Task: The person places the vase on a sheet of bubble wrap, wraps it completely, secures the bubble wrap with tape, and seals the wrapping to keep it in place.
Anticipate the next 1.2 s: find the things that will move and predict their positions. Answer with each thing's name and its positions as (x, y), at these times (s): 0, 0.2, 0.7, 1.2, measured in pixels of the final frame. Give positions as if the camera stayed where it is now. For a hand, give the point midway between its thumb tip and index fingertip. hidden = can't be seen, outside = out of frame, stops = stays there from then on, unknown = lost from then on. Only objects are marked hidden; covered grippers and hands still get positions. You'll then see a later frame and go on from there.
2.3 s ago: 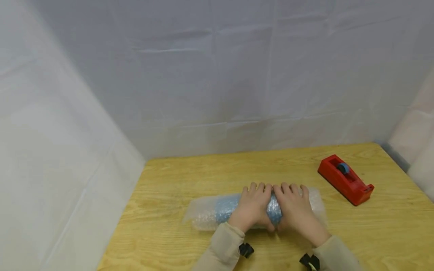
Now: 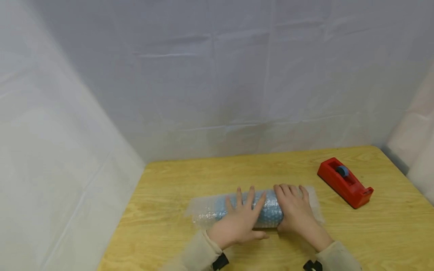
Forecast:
left hand: (261, 211) (256, 210) (241, 212) unknown

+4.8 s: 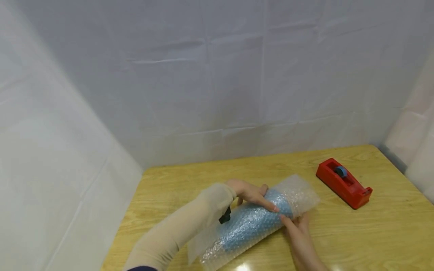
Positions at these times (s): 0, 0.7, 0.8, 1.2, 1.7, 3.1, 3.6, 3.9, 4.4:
blue vase in bubble wrap: (253, 221) (253, 223) (254, 224) (256, 225) (260, 225) (262, 225) (262, 225) (262, 225) hidden
left hand: (266, 195) (264, 195) (264, 194) (258, 192) (251, 191) (242, 188) (239, 191) (239, 190) unknown
right hand: (282, 204) (279, 197) (279, 198) (275, 194) (269, 190) (260, 185) (256, 186) (255, 186) unknown

